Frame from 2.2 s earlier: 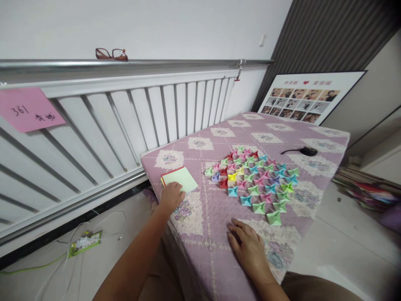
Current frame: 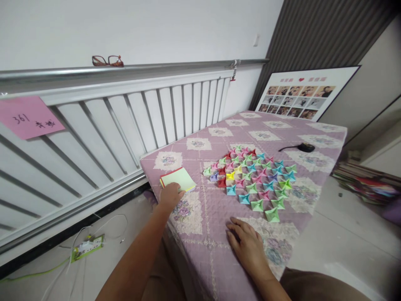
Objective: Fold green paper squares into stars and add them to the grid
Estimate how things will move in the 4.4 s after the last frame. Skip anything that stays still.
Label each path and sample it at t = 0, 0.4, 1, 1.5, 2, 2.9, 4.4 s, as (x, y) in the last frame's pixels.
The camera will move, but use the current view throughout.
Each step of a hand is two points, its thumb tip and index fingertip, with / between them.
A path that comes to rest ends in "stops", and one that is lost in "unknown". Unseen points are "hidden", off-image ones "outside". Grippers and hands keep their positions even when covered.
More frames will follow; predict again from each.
light green paper square: (179, 180) (179, 180) (179, 180) (179, 180) (179, 180) (179, 180) (201, 197)
left hand: (183, 191)/(180, 190) (183, 191)/(180, 189) (183, 193)/(180, 189) (182, 189)/(180, 190) (183, 192)/(180, 189) (183, 192)/(180, 189) (197, 213)/(198, 212)
right hand: (230, 231)/(227, 226) (230, 231)/(227, 227) (230, 232)/(227, 227) (230, 231)/(227, 227) (230, 231)/(227, 227) (230, 232)/(227, 226) (234, 231)/(234, 218)

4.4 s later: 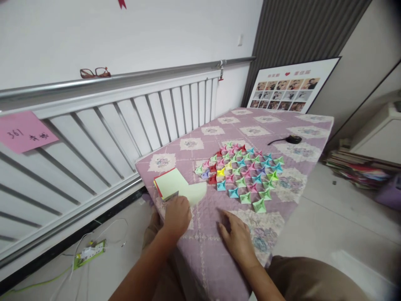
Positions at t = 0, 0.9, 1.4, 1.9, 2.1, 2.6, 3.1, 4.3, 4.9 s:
light green paper square: (190, 194) (209, 219) (208, 222) (214, 226) (215, 228) (215, 225) stops
left hand: (187, 209)/(188, 208) (191, 235)/(196, 230) (194, 237)/(195, 225) (199, 238)/(202, 239) (197, 234)/(198, 228) (211, 244)/(216, 229) (222, 265)/(219, 231) unknown
right hand: (222, 223)/(222, 210) (223, 227)/(219, 223) (222, 231)/(220, 230) (226, 238)/(224, 232) (228, 233)/(228, 225) (227, 231)/(231, 214) (227, 229)/(230, 214) stops

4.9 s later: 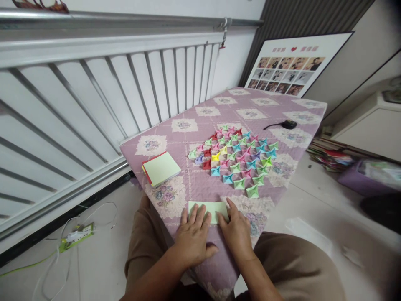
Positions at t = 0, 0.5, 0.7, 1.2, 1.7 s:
right hand: (221, 213)/(227, 199) (227, 214)/(230, 202) (227, 214)/(230, 202) (227, 213)/(229, 202) (223, 219)/(219, 207)

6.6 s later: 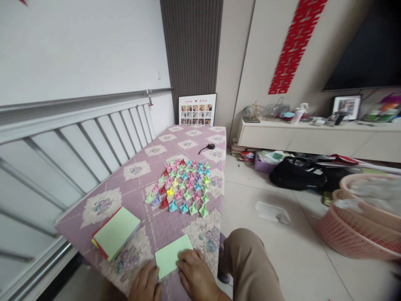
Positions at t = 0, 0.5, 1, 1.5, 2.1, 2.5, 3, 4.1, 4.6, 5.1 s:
light green paper square: (174, 255) (172, 250) (172, 249) (172, 247) (172, 246) (171, 247) (170, 256) (169, 262) (169, 256) (168, 256)
left hand: (156, 279)/(160, 269) (158, 272)/(163, 267) (167, 269)/(171, 259) (170, 266)/(171, 259) (171, 260)/(171, 252) (163, 261)/(162, 261) (175, 282)/(174, 283) (160, 278)/(165, 273) (161, 268)/(160, 276) (162, 267)/(160, 276)
right hand: (181, 271)/(177, 266) (178, 268)/(173, 262) (178, 267)/(172, 262) (179, 267)/(172, 261) (177, 267)/(172, 261) (176, 267)/(173, 259) (178, 272)/(174, 270) (180, 266)/(176, 266) (177, 260)/(178, 262) (176, 257)/(179, 263)

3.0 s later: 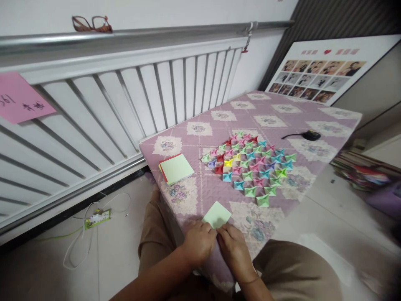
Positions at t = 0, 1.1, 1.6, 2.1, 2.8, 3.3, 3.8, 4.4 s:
left hand: (214, 237)/(212, 237) (202, 225)/(206, 224) (205, 220)/(202, 224) (206, 220)/(202, 223) (206, 220)/(201, 223) (206, 220)/(201, 220) stops
right hand: (220, 233)/(216, 229) (224, 232)/(219, 228) (222, 225)/(222, 227) (222, 223)/(223, 229) (221, 223)/(224, 231) (221, 223)/(225, 231) (221, 224)/(225, 230) (224, 224)/(227, 226)

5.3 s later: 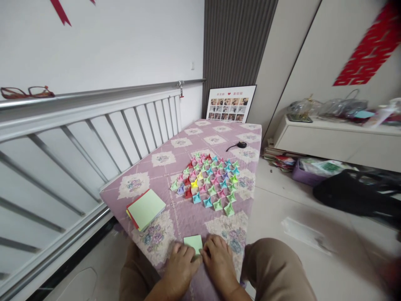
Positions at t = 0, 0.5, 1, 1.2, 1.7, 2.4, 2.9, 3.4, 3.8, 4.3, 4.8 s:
light green paper square: (194, 245) (194, 247) (194, 246) (194, 246) (195, 246) (194, 247) (194, 248) (193, 248) (192, 251) (198, 247) (190, 236)
left hand: (198, 261)/(200, 257) (200, 262)/(204, 257) (202, 263)/(199, 258) (202, 266)/(199, 262) (199, 263)/(200, 261) (186, 268)/(188, 263) (182, 268)/(188, 263) (173, 275)/(185, 268) (183, 265)/(181, 247) (185, 255)/(193, 246) (178, 237)/(185, 237)
right hand: (205, 248)/(205, 250) (202, 238)/(204, 240) (204, 253)/(200, 253) (205, 263)/(199, 261) (203, 263)/(198, 261) (201, 266)/(196, 260) (209, 267)/(201, 260) (205, 260)/(204, 251) (201, 257)/(201, 251) (206, 262)/(204, 263) (198, 255)/(192, 245)

